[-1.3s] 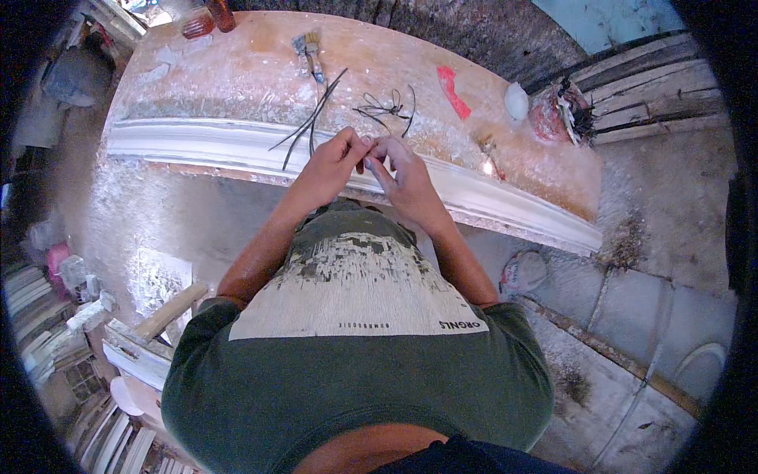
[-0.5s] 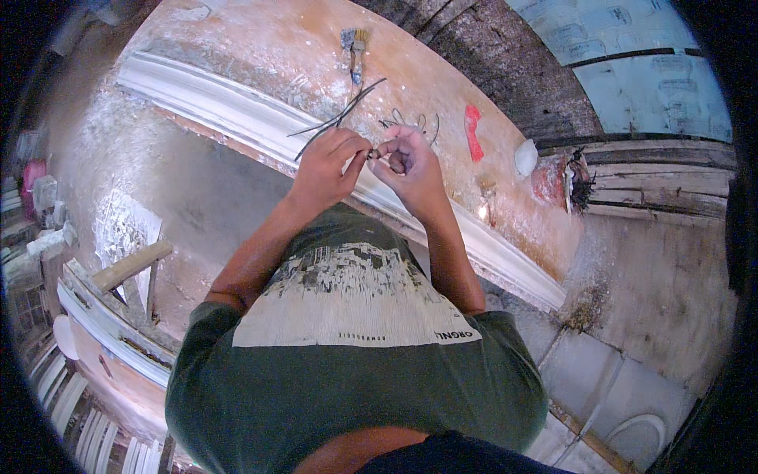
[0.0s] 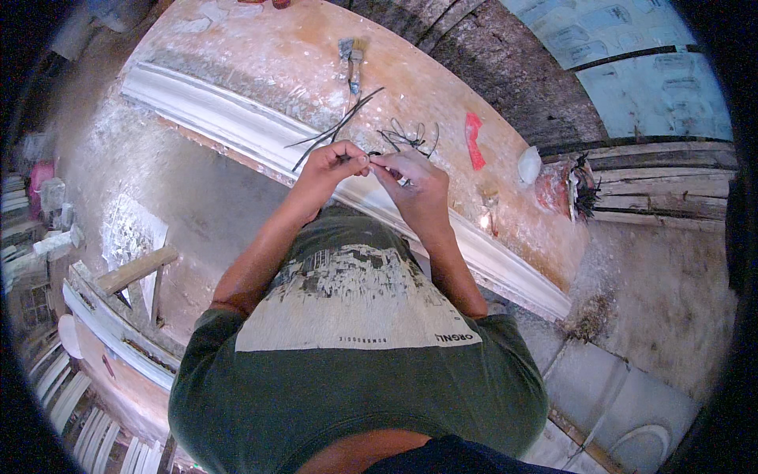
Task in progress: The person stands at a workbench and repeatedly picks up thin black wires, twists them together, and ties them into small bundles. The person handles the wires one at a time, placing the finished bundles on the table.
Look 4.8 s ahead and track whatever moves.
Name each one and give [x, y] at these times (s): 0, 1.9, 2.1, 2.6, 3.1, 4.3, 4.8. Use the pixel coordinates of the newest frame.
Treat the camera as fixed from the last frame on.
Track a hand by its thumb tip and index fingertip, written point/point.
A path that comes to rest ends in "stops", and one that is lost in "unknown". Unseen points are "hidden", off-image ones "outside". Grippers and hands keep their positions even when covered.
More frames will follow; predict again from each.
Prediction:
thin black wire: [372, 158] [397, 176] [387, 184] [375, 178] [374, 189] [410, 192] [431, 184]
left hand: [363, 161]/[365, 165] [393, 199]/[384, 199] [379, 202]/[371, 195] [357, 177]/[355, 174] [357, 190]/[358, 193] [398, 201]/[402, 202] [413, 181]/[411, 179]
right hand: [378, 169]/[379, 158] [390, 155]/[389, 150] [385, 170]/[381, 164] [400, 187]/[395, 193] [393, 184]/[393, 180] [409, 177]/[412, 167] [467, 221]/[448, 207]

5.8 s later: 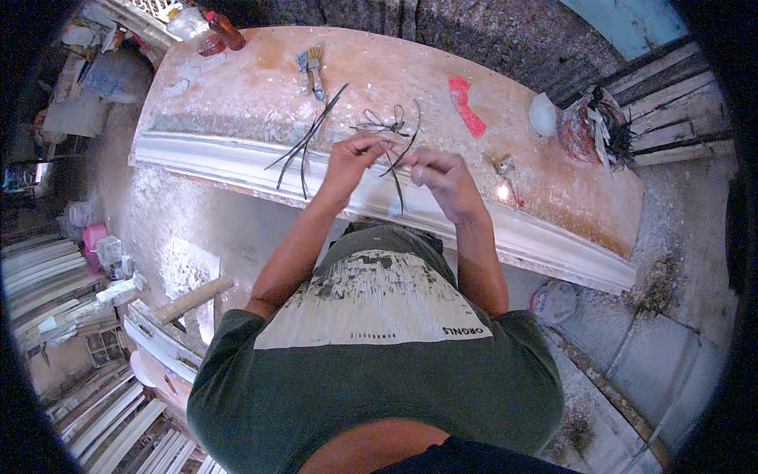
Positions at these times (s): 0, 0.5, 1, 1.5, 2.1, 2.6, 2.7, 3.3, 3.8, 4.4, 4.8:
thin black wire: [394, 154] [374, 154] [344, 168] [350, 121] [344, 125] stops
thin black wire: [397, 182] [397, 182] [397, 182] [393, 166] [363, 173] [343, 196] [332, 206] [261, 264] [266, 270] [246, 174] [227, 162]
left hand: [384, 147]/[389, 147] [362, 153]/[361, 155] [319, 132]/[313, 157] [334, 107]/[343, 108] [319, 123]/[330, 127] [341, 191]/[344, 202] [331, 204]/[331, 212] [265, 263]/[271, 264] [269, 277]/[264, 268] [247, 173]/[255, 171] [231, 164]/[233, 163]
right hand: [415, 166]/[408, 160] [413, 171]/[398, 165] [365, 181]/[366, 184] [392, 169]/[403, 168] [391, 192]/[392, 188] [351, 204]/[349, 195] [339, 210]/[337, 202] [282, 271]/[278, 268] [266, 257]/[276, 256] [247, 173]/[248, 163] [237, 160]/[239, 154]

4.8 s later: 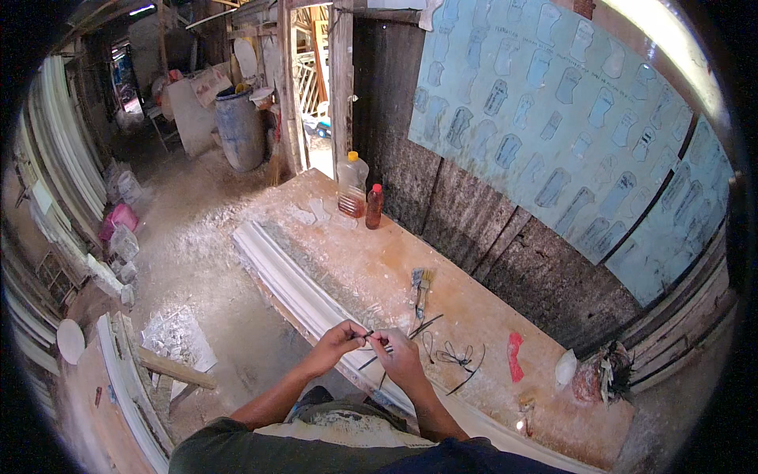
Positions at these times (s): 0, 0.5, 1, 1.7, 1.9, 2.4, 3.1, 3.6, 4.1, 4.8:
thin black wire: [366, 337] [340, 323] [302, 329] [357, 345] [379, 361] [388, 357] [425, 357] [419, 355] [459, 358] [459, 358]
thin black wire: [473, 373] [473, 373] [473, 373] [473, 373] [473, 373] [473, 373] [473, 373] [473, 373] [472, 375] [419, 352]
left hand: [365, 339]/[364, 338] [336, 325]/[338, 325] [312, 311]/[315, 298] [348, 347]/[346, 342] [361, 375]/[360, 372] [376, 362]/[377, 365] [423, 348]/[424, 348] [426, 316]/[412, 329] [433, 336]/[428, 342] [404, 308]/[408, 317]
right hand: [373, 341]/[376, 336] [342, 327]/[343, 323] [307, 344]/[312, 342] [362, 356]/[362, 351] [381, 355]/[385, 350] [394, 361]/[400, 354] [434, 372]/[429, 361] [425, 364]/[420, 364] [454, 383]/[456, 386] [440, 372]/[438, 370]

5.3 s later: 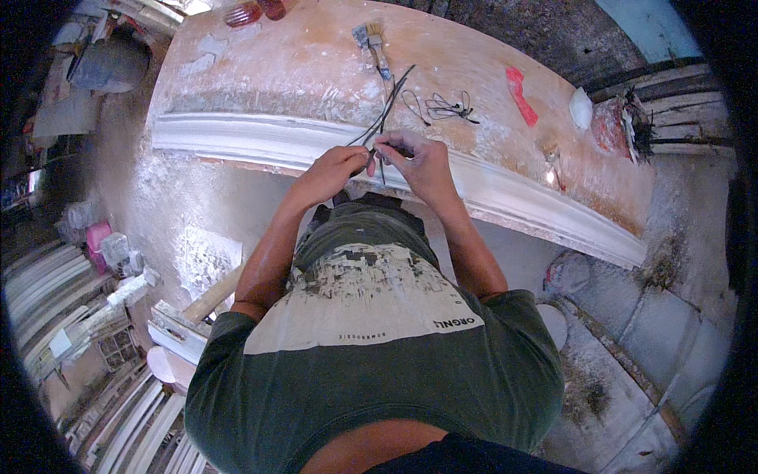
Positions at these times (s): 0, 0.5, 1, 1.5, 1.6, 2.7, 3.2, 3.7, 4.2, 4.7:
thin black wire: [372, 152] [314, 147] [310, 162] [332, 144] [328, 142] [421, 149] [420, 154] [449, 140] [468, 131] [453, 139]
left hand: [366, 157]/[368, 171] [313, 145]/[314, 144] [322, 164]/[316, 145] [330, 148]/[333, 144] [330, 146]/[337, 145] [415, 150]/[411, 145] [410, 127]/[409, 128] [446, 145]/[455, 120] [443, 127]/[445, 120] [423, 128]/[423, 125]
right hand: [383, 148]/[383, 140] [331, 161]/[337, 155] [327, 143]/[333, 151] [341, 146]/[345, 137] [343, 145]/[343, 133] [426, 155]/[430, 148] [424, 161]/[424, 159] [427, 149]/[425, 145] [484, 139]/[469, 130] [480, 157]/[460, 150]

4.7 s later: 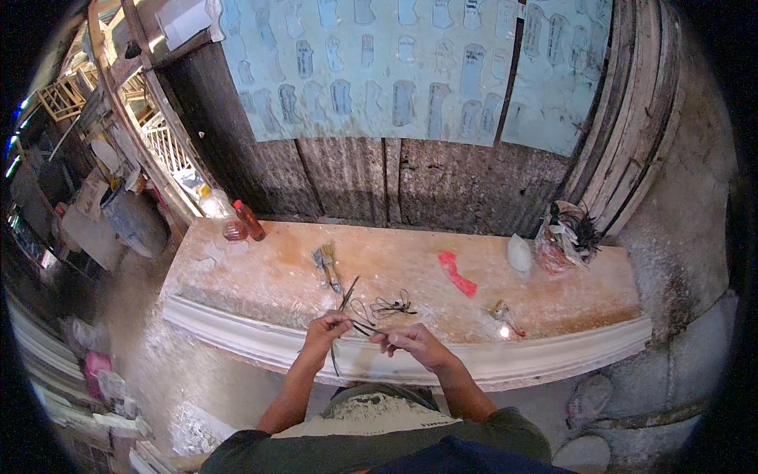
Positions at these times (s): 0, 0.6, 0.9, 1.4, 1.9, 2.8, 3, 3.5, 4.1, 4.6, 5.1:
thin black wire: [365, 329] [360, 326] [381, 313] [355, 331] [358, 331] [360, 325] [380, 330] [370, 324] [352, 336] [341, 334] [402, 308]
thin black wire: [306, 345] [306, 345] [306, 345] [306, 345] [306, 345] [306, 345] [306, 345] [306, 345] [306, 345] [306, 345] [327, 320]
left hand: [351, 326]/[352, 324] [351, 325]/[350, 317] [382, 334]/[389, 331] [347, 325]/[351, 321] [349, 338]/[352, 334] [347, 318]/[352, 314] [377, 344]/[384, 344] [355, 320]/[361, 323] [334, 313]/[325, 334] [310, 305]/[321, 327] [333, 315]/[337, 316]
right hand: [389, 338]/[377, 337] [384, 338]/[376, 337] [381, 312]/[380, 308] [375, 340]/[368, 338] [380, 335]/[372, 331] [376, 332]/[370, 330] [369, 322]/[370, 317] [388, 319]/[390, 325] [371, 343]/[370, 346] [359, 345]/[359, 350] [402, 315]/[406, 314]

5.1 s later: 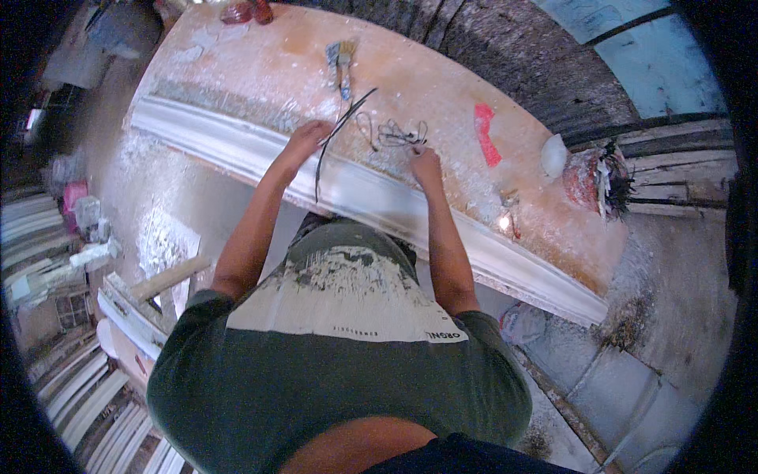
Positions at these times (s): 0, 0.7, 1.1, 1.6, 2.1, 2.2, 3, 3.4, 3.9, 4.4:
thin black wire: [324, 137] [331, 97] [347, 138] [319, 176] [367, 183] [369, 185] [366, 185] [368, 198] [386, 202] [392, 194]
left hand: [331, 127]/[335, 128] [332, 101]/[332, 101] [327, 101]/[335, 98] [293, 116]/[300, 116] [377, 172]/[373, 179] [378, 177]/[373, 183] [376, 164]/[372, 157] [381, 187]/[375, 174] [377, 176]/[378, 169] [384, 166]/[386, 174]
right hand: [409, 150]/[412, 150] [427, 183]/[430, 176] [357, 154]/[353, 155] [392, 178]/[390, 175] [385, 175]/[389, 171] [385, 177]/[387, 171] [379, 175]/[389, 169] [389, 175]/[390, 179] [391, 161]/[399, 160] [388, 179]/[394, 166]

